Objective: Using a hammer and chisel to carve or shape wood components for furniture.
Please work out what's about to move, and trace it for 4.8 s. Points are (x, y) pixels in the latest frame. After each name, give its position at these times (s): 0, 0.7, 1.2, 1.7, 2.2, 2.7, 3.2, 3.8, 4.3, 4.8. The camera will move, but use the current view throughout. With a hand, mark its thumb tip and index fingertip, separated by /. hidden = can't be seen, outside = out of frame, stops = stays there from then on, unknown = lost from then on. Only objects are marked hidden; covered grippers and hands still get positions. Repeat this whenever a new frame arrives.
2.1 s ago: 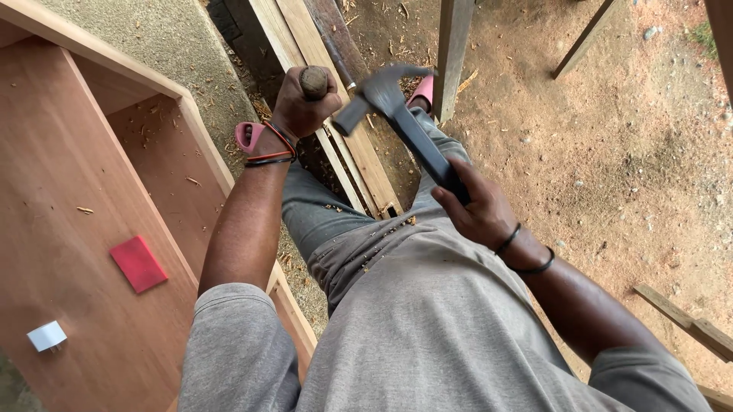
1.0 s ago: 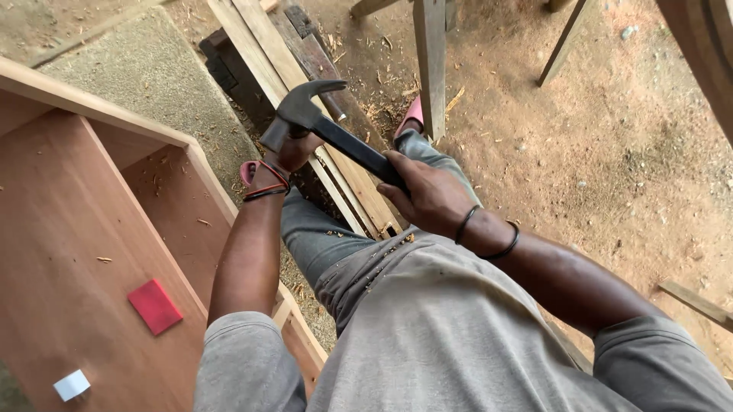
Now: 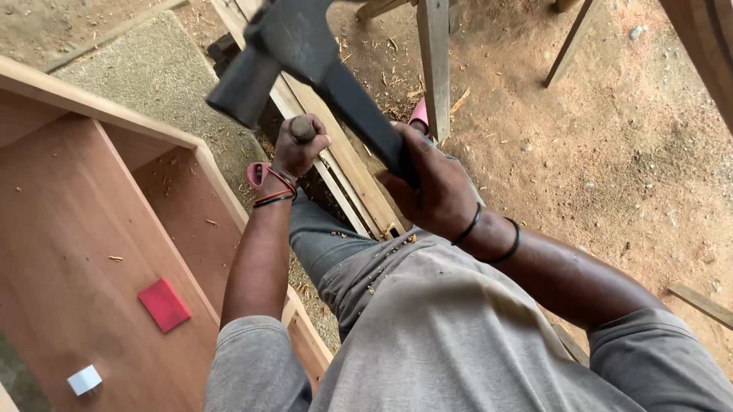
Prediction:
claw hammer with black handle: (338, 92) (457, 166) (437, 168) (446, 168) (415, 102) (338, 118) (339, 126) (339, 133) (371, 46) (450, 203)
wooden-handled chisel: (302, 132) (292, 89) (314, 117) (314, 117) (304, 116) (302, 119) (303, 123) (303, 128) (302, 120) (337, 178)
left hand: (327, 139)/(323, 140) (316, 95)/(315, 105) (340, 119)/(335, 125) (339, 120)/(329, 126) (330, 119)/(323, 124) (330, 122)/(331, 120) (330, 122)/(331, 110) (332, 126)/(320, 127) (330, 127)/(324, 128) (355, 167)/(344, 170)
right hand: (380, 182)/(393, 125) (472, 220)/(482, 198) (457, 221)/(465, 191) (460, 218)/(467, 192) (432, 176)/(445, 134) (391, 181)/(394, 139) (383, 183)/(390, 145) (385, 177)/(388, 149) (398, 152)/(435, 95) (480, 246)/(486, 217)

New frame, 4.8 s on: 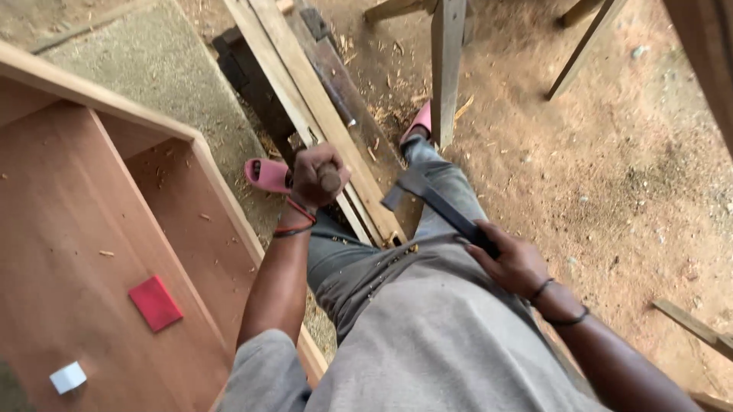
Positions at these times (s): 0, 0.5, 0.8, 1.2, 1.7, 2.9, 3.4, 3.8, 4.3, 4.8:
claw hammer with black handle: (441, 207) (418, 226) (419, 228) (421, 226) (422, 227) (345, 131) (332, 123) (340, 62) (385, 161) (441, 166)
wooden-handled chisel: (328, 177) (332, 160) (279, 122) (314, 116) (310, 114) hidden (293, 112) (293, 121) (298, 128) (316, 155)
left hand: (346, 167)/(335, 170) (347, 153)/(337, 158) (310, 122)/(297, 131) (339, 121)/(327, 124) (336, 118)/(324, 124) (327, 125)/(323, 111) (322, 126)/(315, 127) (321, 132)/(316, 133) (326, 127)/(317, 125) (342, 152)/(333, 157)
right hand: (469, 251)/(476, 222) (451, 256)/(453, 236) (454, 255)/(465, 247) (454, 254)/(468, 248) (456, 255)/(470, 248) (389, 185)/(415, 178) (375, 178)/(401, 173) (381, 166)/(404, 147) (411, 208)/(430, 209) (451, 210)/(468, 216)

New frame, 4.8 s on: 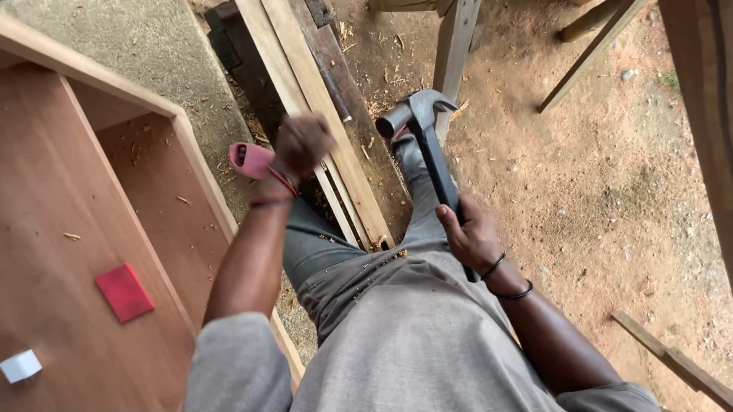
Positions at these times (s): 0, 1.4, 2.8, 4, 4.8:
claw hammer with black handle: (435, 162) (441, 150) (337, 134) (427, 167) (406, 141)
wooden-handled chisel: (307, 137) (305, 97) hidden (300, 100) (305, 113)
left hand: (335, 137)/(325, 141) (328, 107)/(318, 111) (324, 117)/(320, 115) (328, 106)/(322, 110) (333, 120)/(325, 121)
right hand: (440, 209)/(456, 216) (449, 207)/(463, 213) (378, 178)/(400, 164) (439, 221)/(452, 223) (429, 206)/(443, 200)

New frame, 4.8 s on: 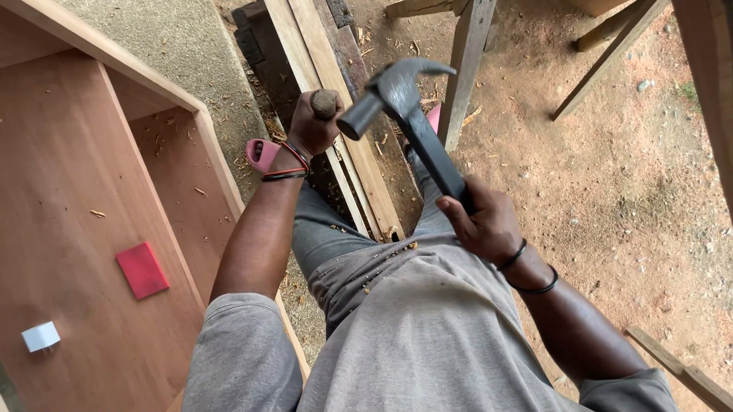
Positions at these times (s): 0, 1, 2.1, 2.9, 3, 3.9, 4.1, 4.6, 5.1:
claw hammer with black handle: (421, 137) (397, 75) (441, 144) (364, 134) (373, 130) (416, 151) (410, 142) (374, 144) (441, 207)
wooden-handled chisel: (323, 109) (323, 111) (326, 96) (318, 115) (319, 116) (332, 127) (331, 126) (331, 125) (315, 67)
left hand: (349, 116)/(341, 117) (346, 121)/(340, 124) (350, 107)/(342, 108) (341, 114)/(346, 99) (347, 132)/(350, 117) (359, 134)/(349, 127) (354, 135)/(348, 127) (357, 140)/(351, 130) (342, 84)/(340, 94)
right hand: (441, 201)/(455, 196) (407, 168)/(429, 157) (450, 198)/(463, 202) (389, 185)/(417, 182) (398, 188)/(424, 192) (437, 204)/(449, 206) (432, 202)/(446, 201) (407, 198)/(424, 192) (454, 250)/(478, 254)

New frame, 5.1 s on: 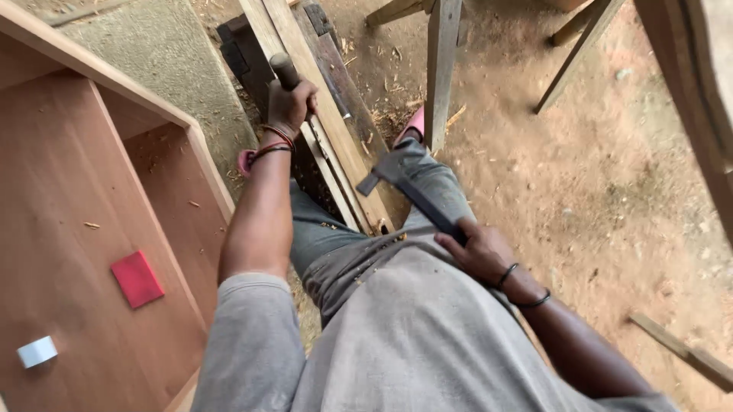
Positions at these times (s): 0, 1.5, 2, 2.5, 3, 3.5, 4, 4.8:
claw hammer with black handle: (421, 203) (407, 227) stops
wooden-handled chisel: (290, 80) (269, 122) (265, 123) (266, 119) (265, 119) (266, 119) (264, 114) hidden
left hand: (317, 94)/(316, 104) (288, 108)/(286, 117) (285, 108)/(280, 119) (285, 106)/(282, 115) (283, 105)/(279, 115) (283, 104)/(279, 114) (281, 93)/(279, 109) unknown

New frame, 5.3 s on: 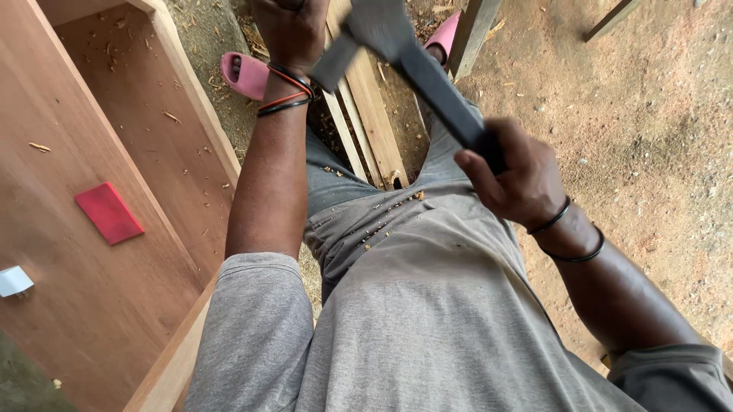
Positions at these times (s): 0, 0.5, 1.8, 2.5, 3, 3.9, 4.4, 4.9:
claw hammer with black handle: (426, 78) (354, 36) (347, 18) (344, 9) (363, 49) (467, 130) (459, 138) (458, 137)
wooden-handled chisel: hidden hidden outside (296, 11) (293, 26) (288, 56) (271, 55) (269, 56)
right hand: (458, 162)/(481, 139) (404, 119)/(428, 83) (400, 112)/(426, 92) (404, 110)/(432, 93) (401, 136)/(424, 121) (476, 190)/(490, 187) (468, 195)/(483, 197) (468, 196)/(485, 195)

